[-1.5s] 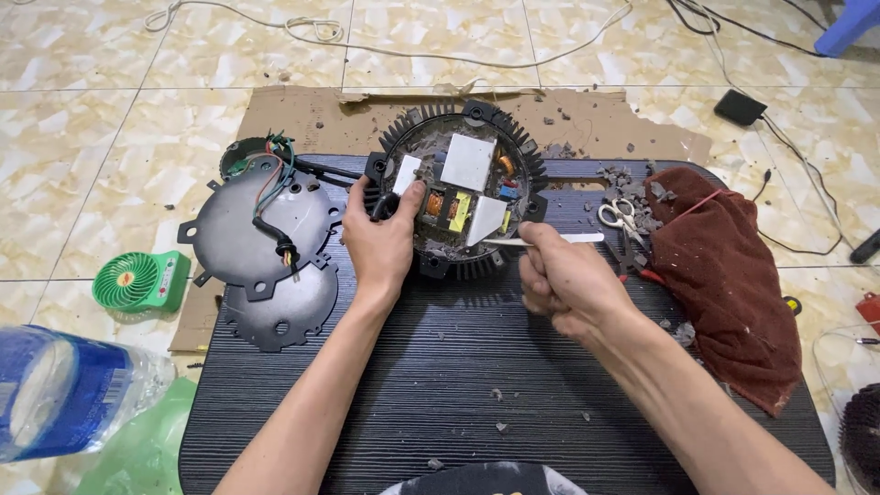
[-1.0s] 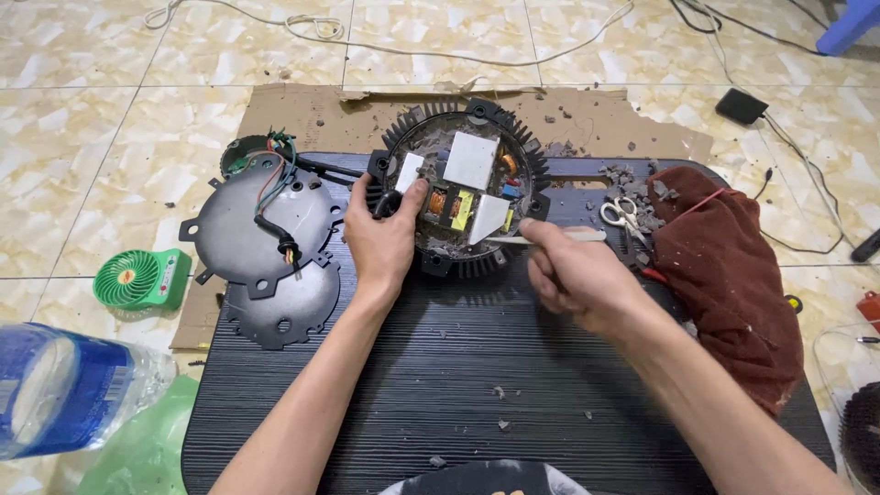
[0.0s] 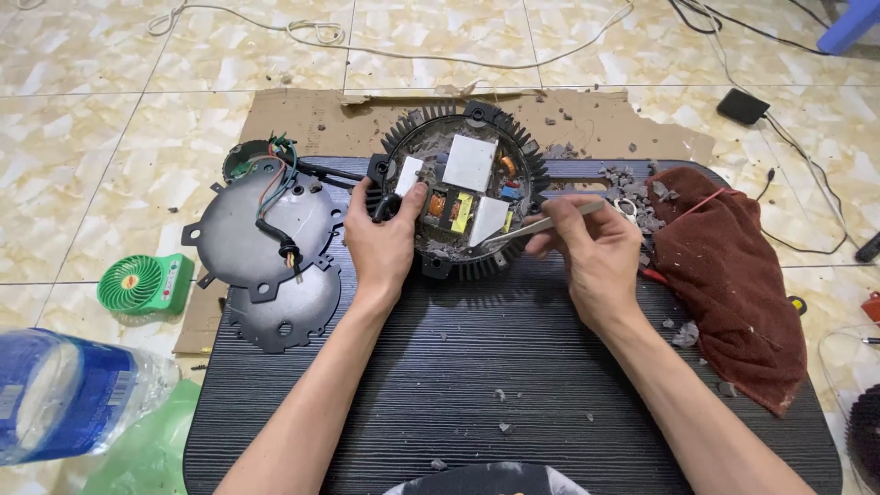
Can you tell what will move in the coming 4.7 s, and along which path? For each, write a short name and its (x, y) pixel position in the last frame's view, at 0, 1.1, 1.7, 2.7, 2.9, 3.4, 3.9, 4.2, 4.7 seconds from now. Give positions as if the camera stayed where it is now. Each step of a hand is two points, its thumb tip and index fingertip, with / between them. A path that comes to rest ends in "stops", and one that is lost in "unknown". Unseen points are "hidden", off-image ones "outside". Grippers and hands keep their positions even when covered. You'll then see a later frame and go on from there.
metal tweezers: (546, 223) (544, 216) (546, 238) (553, 210) (553, 206) (558, 218) stops
right hand: (550, 200)/(549, 205) (555, 188)/(555, 168) (561, 220)/(543, 230) (580, 168)/(557, 195) (574, 159)/(553, 191) (587, 184)/(557, 203) (564, 188)/(548, 207) (558, 181)/(542, 206) (544, 194)/(535, 213)

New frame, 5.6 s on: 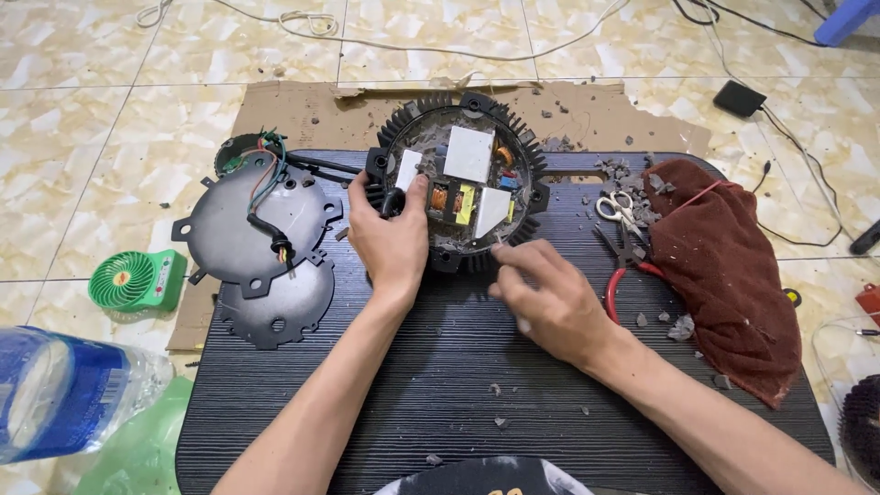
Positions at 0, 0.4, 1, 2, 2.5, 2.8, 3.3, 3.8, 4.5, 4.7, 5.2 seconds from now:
metal tweezers: (520, 271) (538, 259) (540, 262) (569, 233) (568, 223) (573, 212) (586, 216) (611, 187) (555, 239) stops
right hand: (493, 286)/(498, 280) (529, 258)/(521, 258) (511, 250)/(511, 254) (547, 217)/(528, 217) (537, 211)/(545, 204) (544, 197)/(556, 197) (551, 195)/(567, 202) (589, 170)/(598, 166) (515, 228)/(530, 227) (511, 226)/(525, 225) (570, 198)/(550, 234)

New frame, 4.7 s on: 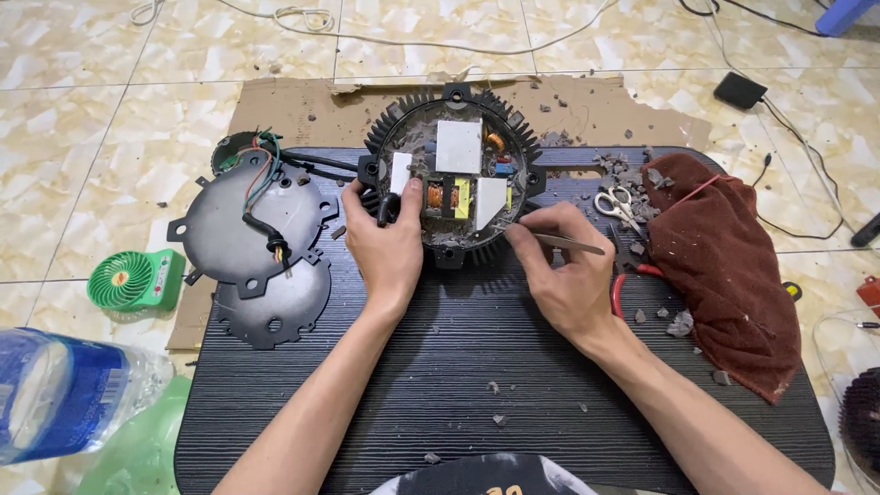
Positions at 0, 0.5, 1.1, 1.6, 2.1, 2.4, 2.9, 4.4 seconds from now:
metal tweezers: (549, 239) (553, 237) (554, 223) (553, 213) (552, 196) (553, 192) (550, 191) (548, 233)
right hand: (506, 223)/(520, 222) (565, 195)/(545, 231) (561, 168)/(537, 219) (574, 158)/(549, 194) (567, 152)/(553, 139) (566, 149)/(541, 142) (563, 150)/(542, 148) (554, 196)/(530, 231)

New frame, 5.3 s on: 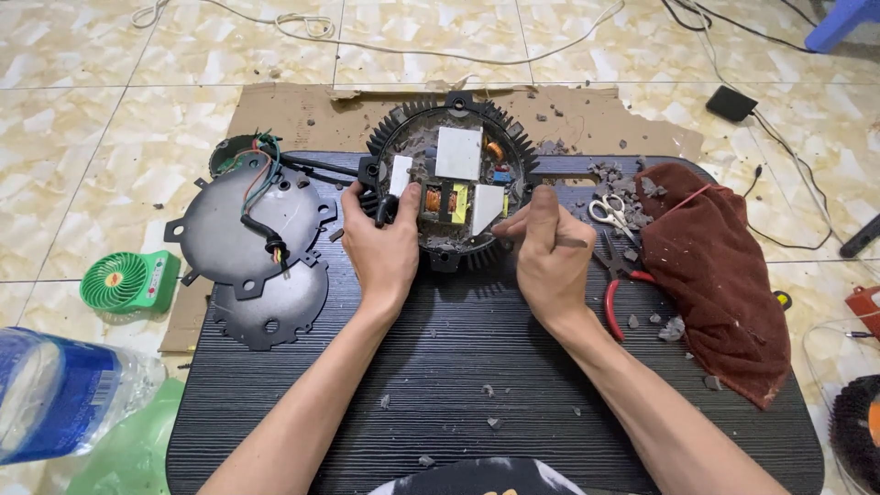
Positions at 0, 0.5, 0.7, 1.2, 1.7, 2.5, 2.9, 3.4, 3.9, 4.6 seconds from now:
metal tweezers: (536, 238) (544, 227) (547, 208) (547, 203) (545, 212) (550, 219) (545, 207) stops
right hand: (546, 191)/(507, 239) (558, 205)/(523, 225) (563, 177)/(534, 201) (569, 167)/(538, 190) (579, 174)/(545, 195) (570, 196)/(533, 221) (571, 171)/(534, 202) (575, 171)/(542, 202) (579, 170)/(542, 201) (570, 172)/(553, 186)

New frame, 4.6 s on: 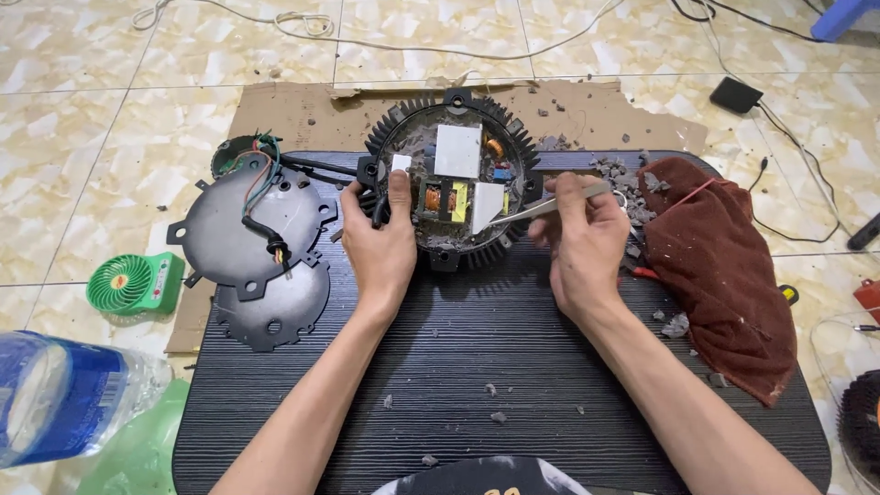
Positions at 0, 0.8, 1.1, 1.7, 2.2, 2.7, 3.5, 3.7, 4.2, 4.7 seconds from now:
metal tweezers: (550, 205) (544, 200) (549, 206) (496, 216) (484, 211) (482, 203) (469, 263) (470, 263) (470, 272) (470, 274)
right hand: (569, 170)/(552, 183) (571, 167)/(555, 184) (580, 171)/(562, 189) (497, 199)/(490, 207) (478, 195)/(475, 209) (472, 196)/(474, 205) (456, 253)/(447, 252) (459, 256)/(446, 253) (465, 267)/(444, 259) (470, 278)/(448, 263)

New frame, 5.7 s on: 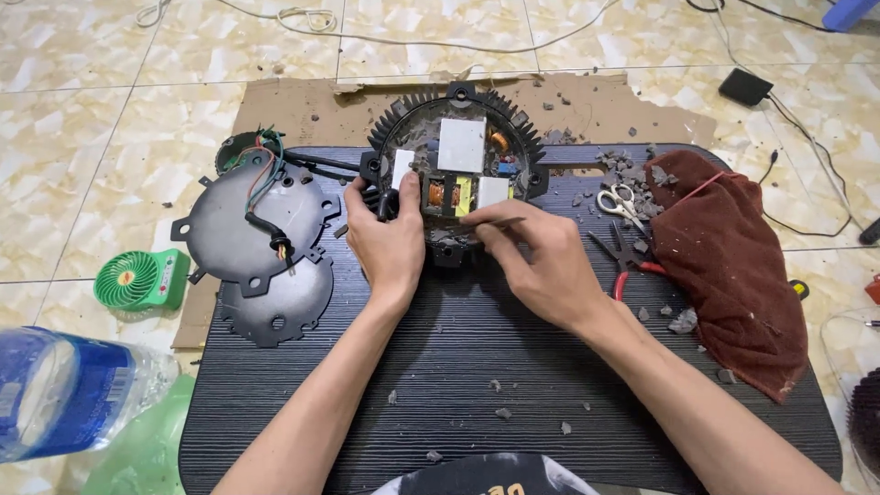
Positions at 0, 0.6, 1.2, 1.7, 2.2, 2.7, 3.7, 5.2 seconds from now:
round black finned lamp housing with circuit board: (454, 173) (453, 175) (453, 174) (456, 172) (461, 171) (458, 172) (439, 160) (452, 156)
metal tweezers: (484, 227) (469, 194) (487, 225) (494, 216) (491, 219) (490, 223) (512, 221) (525, 192)
left hand: (406, 176)/(364, 179) (404, 177)/(363, 180) (404, 175)/(359, 179) (412, 177)/(370, 175) (435, 150)/(416, 164) (424, 125)/(412, 148) (374, 156)/(360, 178) (391, 141)/(378, 157)
right hand: (483, 224)/(463, 219) (460, 198)/(458, 201) (485, 234)/(483, 224) (484, 221)/(488, 214) (478, 230)/(490, 209) (475, 235)/(484, 218) (493, 229)/(497, 220) (493, 190)/(497, 153)

